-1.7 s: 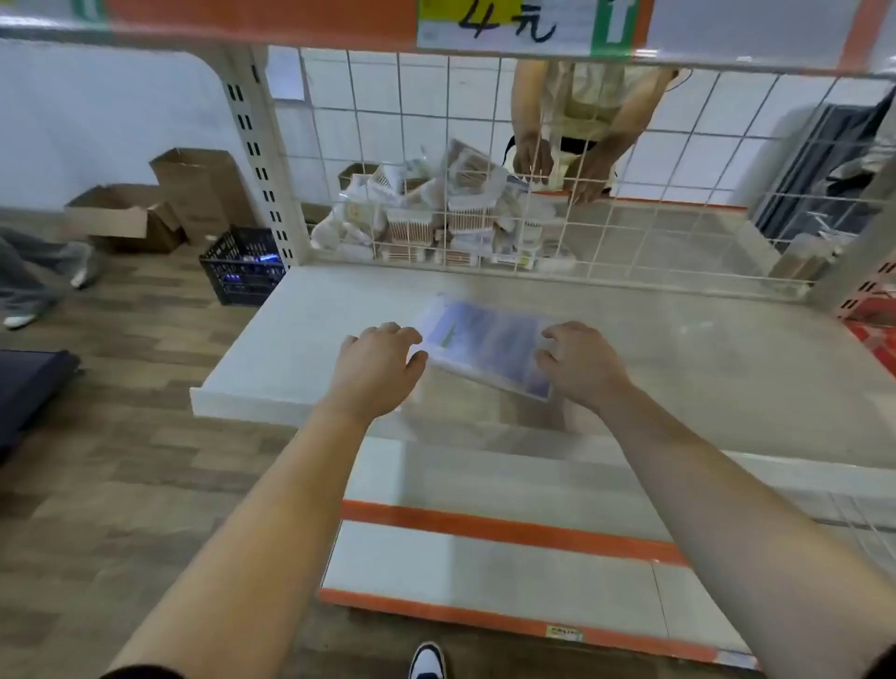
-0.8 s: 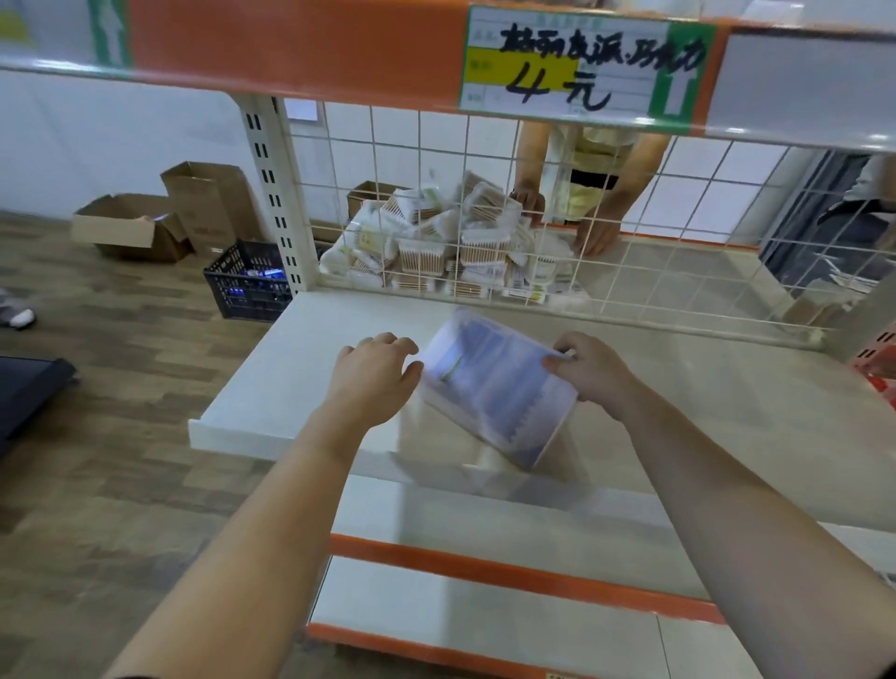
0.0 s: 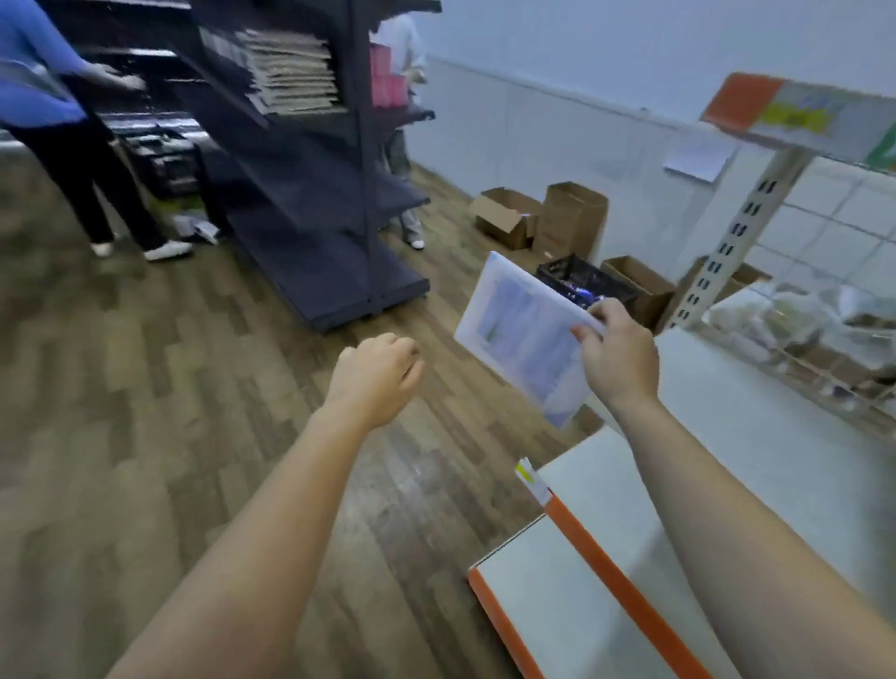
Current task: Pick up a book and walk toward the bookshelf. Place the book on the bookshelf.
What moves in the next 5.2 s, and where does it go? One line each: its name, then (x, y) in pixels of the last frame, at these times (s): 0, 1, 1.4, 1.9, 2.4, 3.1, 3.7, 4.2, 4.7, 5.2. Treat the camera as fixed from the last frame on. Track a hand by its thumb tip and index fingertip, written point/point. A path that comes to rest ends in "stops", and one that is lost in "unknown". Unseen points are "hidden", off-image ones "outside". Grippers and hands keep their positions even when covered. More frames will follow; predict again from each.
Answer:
small blue 'Weather' notebook: (526, 336) (249, 292) (244, 216) (182, 185) (141, 141) (165, 115) (177, 77) (208, 48) (224, 39) (217, 36)
left hand: (420, 356)/(415, 352) (157, 327)/(151, 326) (172, 223)/(168, 226) (127, 188)/(125, 192) (90, 138)/(89, 143) (128, 117)/(129, 121) (149, 89)/(153, 92) (183, 56)/(188, 57) (218, 46)/(227, 51) (221, 39)/(226, 44)
right hand: (580, 325)/(586, 328) (284, 288)/(289, 294) (275, 211)/(277, 219) (211, 181)/(212, 185) (163, 139)/(168, 147) (178, 117)/(181, 121) (187, 82)/(190, 86) (214, 55)/(218, 57) (227, 45)/(229, 46) (203, 39)/(214, 47)

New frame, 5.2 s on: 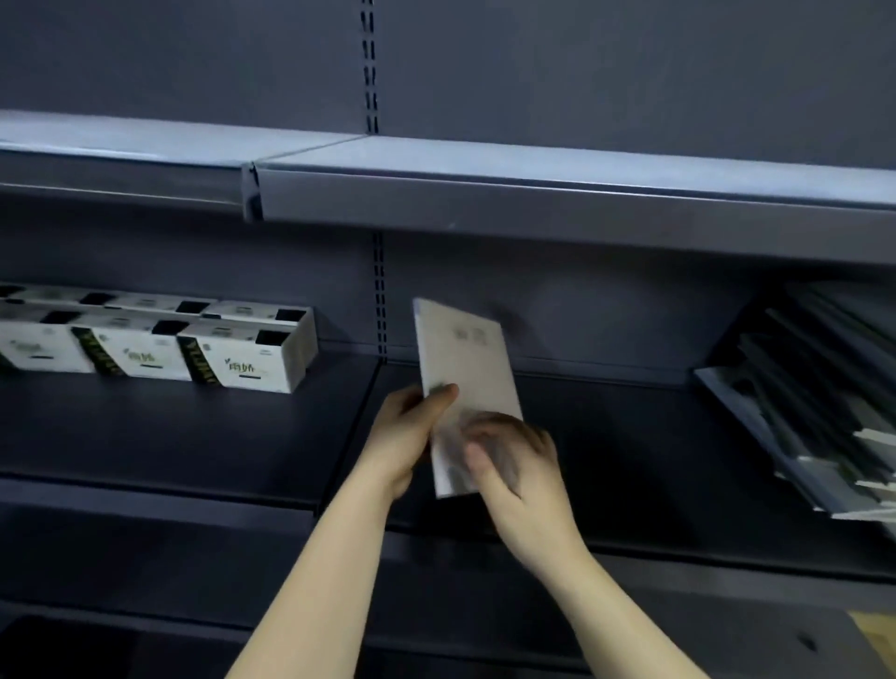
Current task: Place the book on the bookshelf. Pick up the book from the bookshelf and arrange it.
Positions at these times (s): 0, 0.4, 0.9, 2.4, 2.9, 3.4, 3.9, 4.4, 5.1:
small blue 'Weather' notebook: (468, 392) (485, 415) (524, 436) (427, 401) (419, 398) stops
left hand: (455, 389)/(459, 392) (460, 394)/(470, 400) (473, 424)/(492, 388) (367, 406)/(369, 386) (432, 422)/(431, 400) (655, 409)/(645, 387) (779, 408)/(757, 378) (788, 411)/(766, 379) (764, 440)/(738, 406)
right hand: (465, 446)/(462, 436) (526, 437)/(525, 418) (567, 428)/(561, 397) (460, 398)/(470, 385) (533, 404)/(536, 397) (825, 361)/(816, 349) outside outside outside

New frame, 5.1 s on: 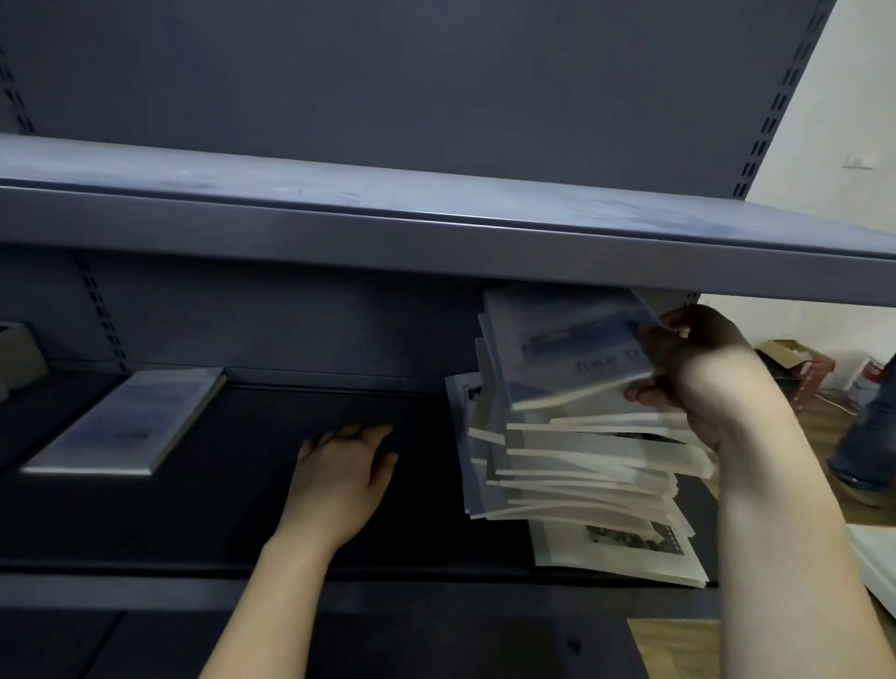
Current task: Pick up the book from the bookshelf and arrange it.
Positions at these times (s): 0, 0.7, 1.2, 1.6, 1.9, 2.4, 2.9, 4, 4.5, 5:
small blue 'fine Day' notebook: (577, 344) (269, 400) (156, 443) (131, 434) (133, 420) stops
left hand: (393, 444)/(393, 411) (140, 474)/(153, 447) outside/(21, 457) outside/(4, 455) outside/(10, 449) outside/(8, 449) outside/(5, 460) (30, 461)/(48, 430) (238, 436)/(250, 424) (420, 433)/(416, 401)
right hand: (641, 319)/(650, 322) (300, 415)/(305, 419) (166, 459)/(183, 458) (103, 489)/(133, 436) (100, 469)/(153, 431) (115, 467)/(143, 437) (117, 469)/(152, 440) (144, 427)/(176, 398) (349, 344)/(368, 316) (621, 352)/(629, 382)

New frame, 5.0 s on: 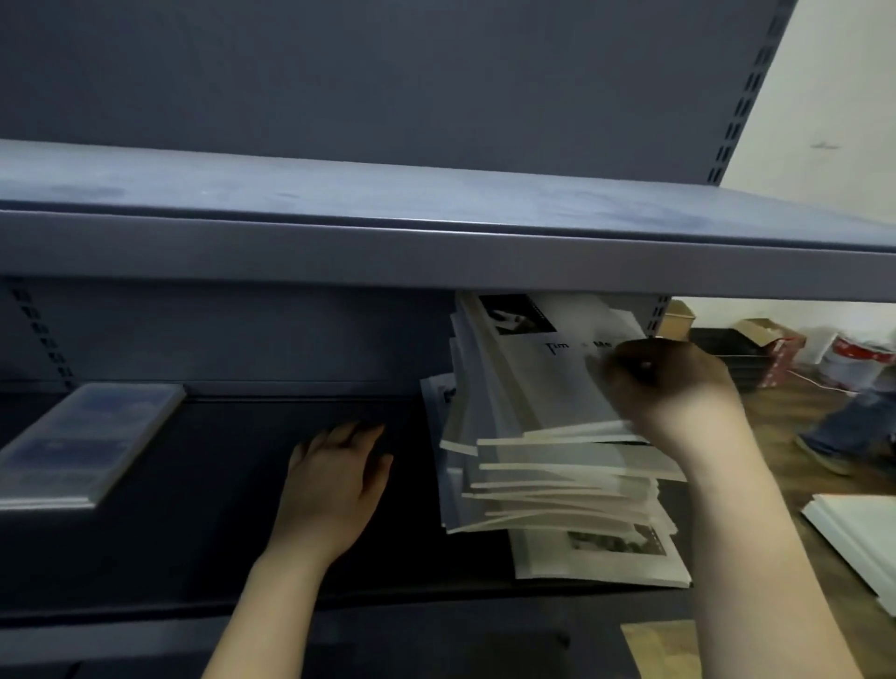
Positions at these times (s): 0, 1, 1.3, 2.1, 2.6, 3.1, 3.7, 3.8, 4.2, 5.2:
'Time Memory' notebook with beige spine: (563, 361) (557, 361) (498, 374) (274, 471) (276, 478) (261, 468) (256, 466) (256, 466) (220, 464) (220, 464)
'Time Memory' notebook with blue spine: hidden hidden hidden (461, 342) (461, 342) (461, 342) (461, 342) (461, 342) (461, 342) (553, 364)
left hand: (387, 448)/(384, 412) (396, 472)/(389, 434) (338, 491)/(335, 450) (58, 564)/(88, 547) (53, 572)/(73, 550) (41, 565)/(76, 544) (40, 564)/(71, 549) (40, 565)/(72, 548) (51, 563)/(80, 525) (374, 571)/(367, 551)
right hand: (593, 354)/(603, 385) (663, 356)/(652, 363) (590, 356)/(585, 347) (296, 495)/(297, 489) (247, 562)/(283, 515) (240, 546)/(270, 498) (203, 544)/(262, 519) (200, 543)/(263, 518) (285, 469)/(292, 443) (631, 391)/(654, 410)

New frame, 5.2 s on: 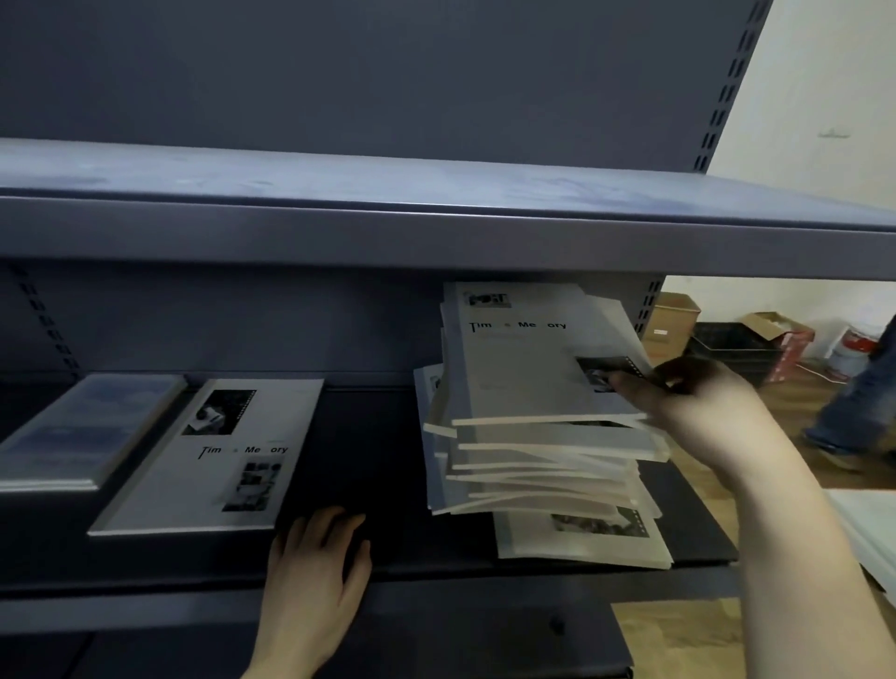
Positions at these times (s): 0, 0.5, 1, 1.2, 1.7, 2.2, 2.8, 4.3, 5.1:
'Time Memory' notebook with blue spine: (539, 351) (543, 351) (536, 347) (494, 361) (285, 438) (235, 467) (230, 459) (223, 449) (222, 448)
left hand: (361, 550)/(357, 532) (360, 548)/(357, 529) (359, 551)/(355, 529) (307, 549)/(300, 524) (103, 556)/(117, 544) (36, 551)/(62, 532) (38, 554)/(69, 527) (41, 554)/(66, 530) (136, 541)/(151, 515)
right hand: (608, 374)/(632, 393) (638, 373)/(644, 357) (629, 376)/(634, 358) (584, 380)/(585, 360) (324, 459)/(324, 449) (252, 504)/(271, 495) (234, 548)/(253, 509) (252, 529)/(268, 511) (324, 359)/(308, 348)

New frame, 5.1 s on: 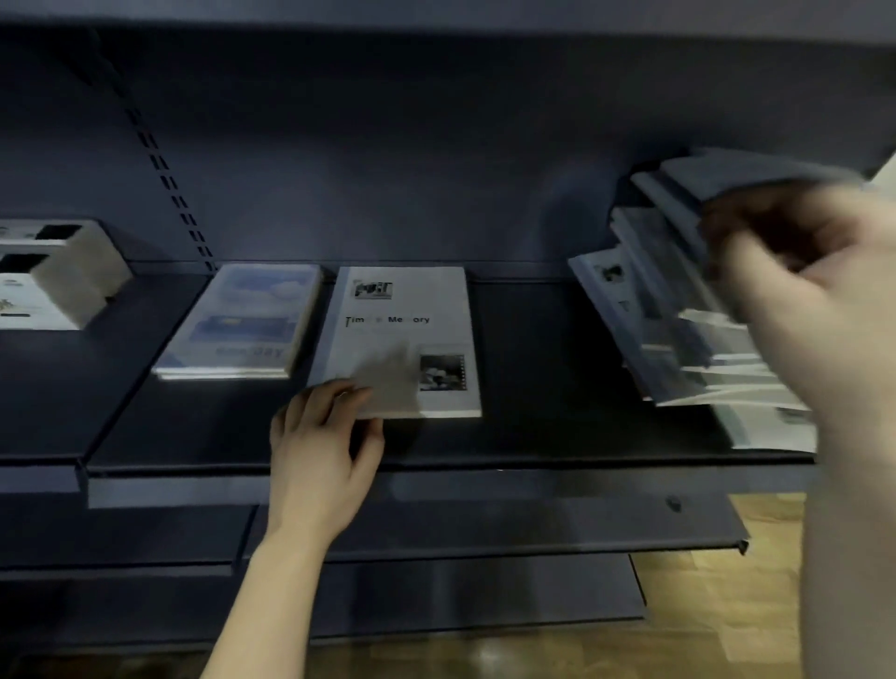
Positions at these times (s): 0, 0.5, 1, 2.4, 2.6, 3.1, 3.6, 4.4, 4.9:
small blue 'Moment' notebook: (735, 175) (760, 197) (782, 217) (402, 334) (358, 343) (295, 345) (250, 326) (222, 311) (215, 308)
left hand: (372, 425)/(364, 402) (541, 429)/(515, 411) (540, 424)/(516, 404) (286, 419)/(286, 396) (231, 421)/(237, 408) (176, 412)/(188, 412) (163, 418)/(177, 413) (165, 417)/(179, 412) (171, 420)/(182, 416)

